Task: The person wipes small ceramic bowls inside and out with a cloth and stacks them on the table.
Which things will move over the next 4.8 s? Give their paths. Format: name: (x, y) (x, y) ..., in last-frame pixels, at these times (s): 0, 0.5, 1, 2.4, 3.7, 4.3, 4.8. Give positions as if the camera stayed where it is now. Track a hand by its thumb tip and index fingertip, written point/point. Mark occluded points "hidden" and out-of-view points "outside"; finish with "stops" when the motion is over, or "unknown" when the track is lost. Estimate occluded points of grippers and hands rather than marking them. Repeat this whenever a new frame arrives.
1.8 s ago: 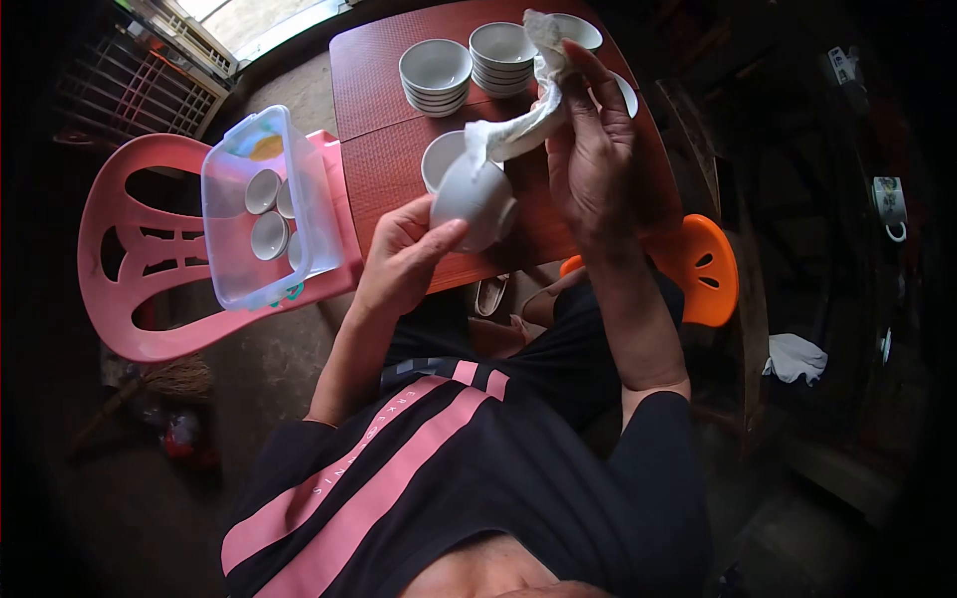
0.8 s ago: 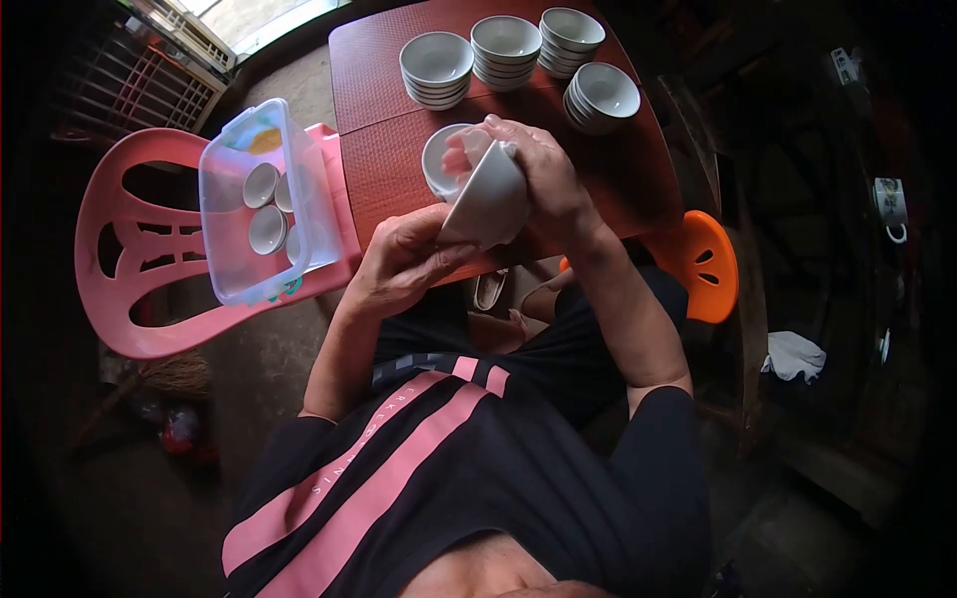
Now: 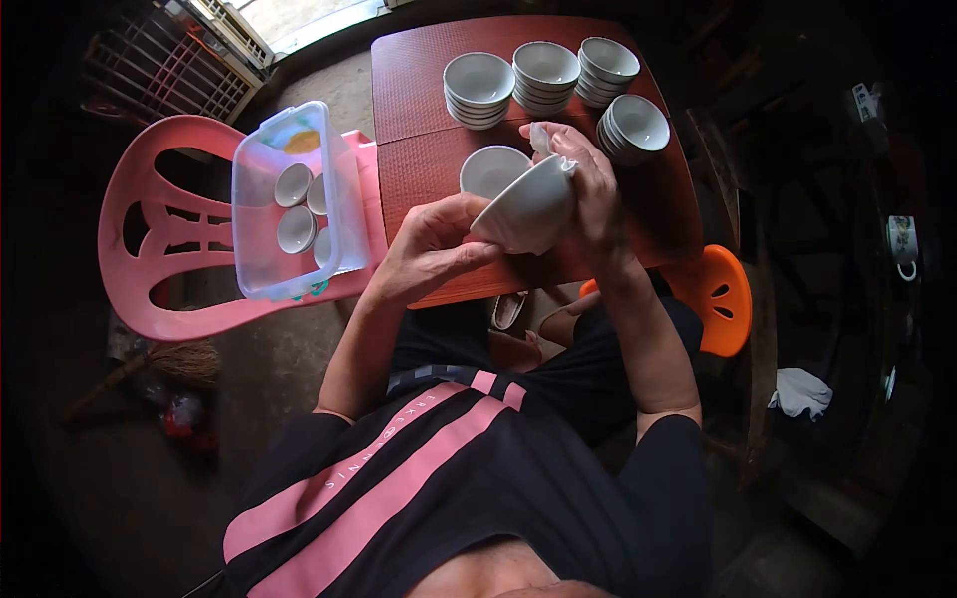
white wiping cloth: (544, 145) (525, 183) (492, 217) (493, 219) (448, 209) (454, 219) (459, 226)
small white ceramic bowl: (528, 208) (512, 226) (505, 228) (473, 192) (453, 178) (461, 185) (463, 176)
left hand: (498, 252)/(512, 219) (497, 237)/(506, 216) (493, 245)/(503, 213) (418, 186)/(482, 169) (436, 194)/(436, 146) (427, 164)/(452, 142) (450, 187)/(445, 137)
right hand: (560, 147)/(526, 137) (520, 182)/(497, 153) (494, 202)/(482, 159) (482, 211)/(493, 180) (459, 251)/(441, 208) (467, 245)/(446, 215) (475, 245)/(468, 228)

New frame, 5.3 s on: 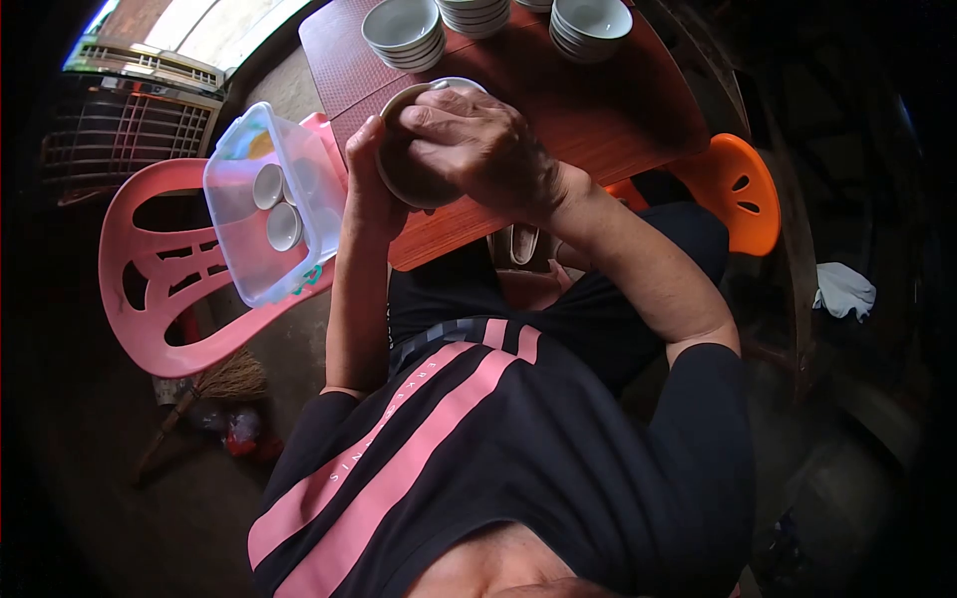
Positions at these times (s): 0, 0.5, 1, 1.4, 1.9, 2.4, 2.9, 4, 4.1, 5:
white wiping cloth: (392, 165) (393, 148) (392, 169) (383, 103) (463, 101) (457, 85) (451, 67) (508, 178) (507, 176) (538, 115)
small white ceramic bowl: (420, 148) (402, 114) (403, 116) (424, 150) (406, 135) (411, 147) (410, 112) (448, 111) (448, 111) (512, 35)
stack of white bowls: (461, 88) (461, 88) (461, 88) (461, 88) (461, 88) (461, 88) (461, 88) (450, 130) (450, 128) (515, 55)
left hand: (357, 114)/(422, 114) (344, 132)/(376, 99) (374, 128)/(379, 96) (385, 129)/(412, 116) (398, 181)/(361, 95) (467, 197)/(357, 123) (373, 107)/(364, 138) (411, 103)/(425, 104) (416, 103)/(442, 106) (469, 45)/(489, 45)
right hand: (427, 156)/(410, 143) (401, 171)/(368, 149) (411, 176)/(395, 160) (445, 120)/(405, 97) (442, 113)/(449, 143) (428, 136)/(417, 152) (466, 92)/(475, 71) (486, 147)/(474, 149) (482, 141)/(475, 146) (538, 89)/(529, 89)

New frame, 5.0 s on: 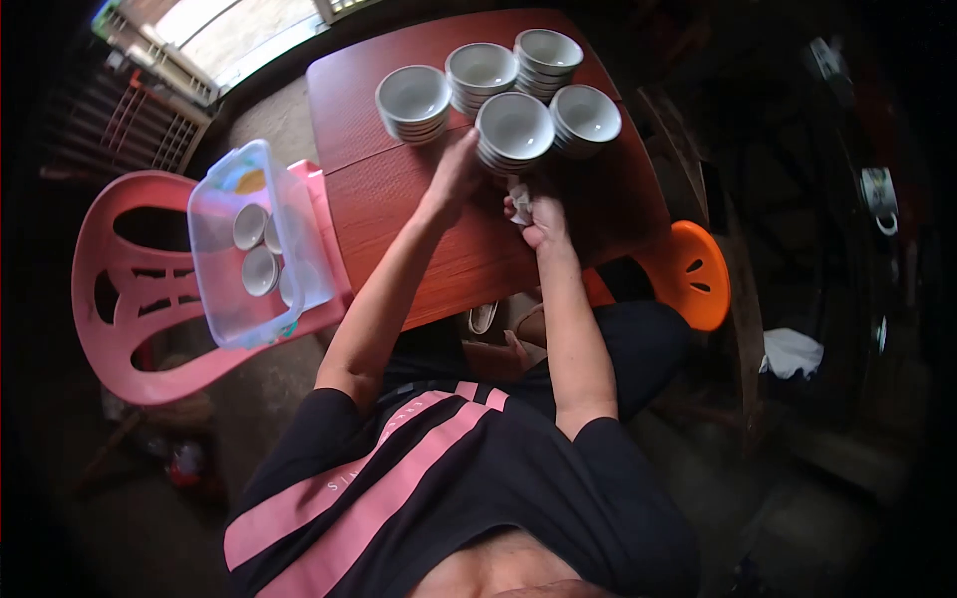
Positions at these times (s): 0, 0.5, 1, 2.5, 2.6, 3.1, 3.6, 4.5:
white wiping cloth: (520, 202) (496, 226) (501, 299) (433, 274) (431, 266) (421, 256) (436, 249) (541, 231)
small white ceramic bowl: (275, 233) (275, 233) (275, 233) (275, 233) (275, 233) (275, 233) (275, 228) (499, 222)
left hand: (477, 133)/(491, 132) (366, 591)/(399, 585) outside (262, 370)/(270, 362) (250, 347)/(257, 339) (259, 282)/(254, 268) (286, 249)/(288, 248) (486, 251)/(489, 229)
right hand: (525, 177)/(516, 176) (510, 202)/(500, 195) (525, 283)/(509, 264) (451, 303)/(441, 286) (441, 296)/(430, 274) (417, 270)/(414, 240) (432, 290)/(436, 245) (557, 266)/(539, 236)

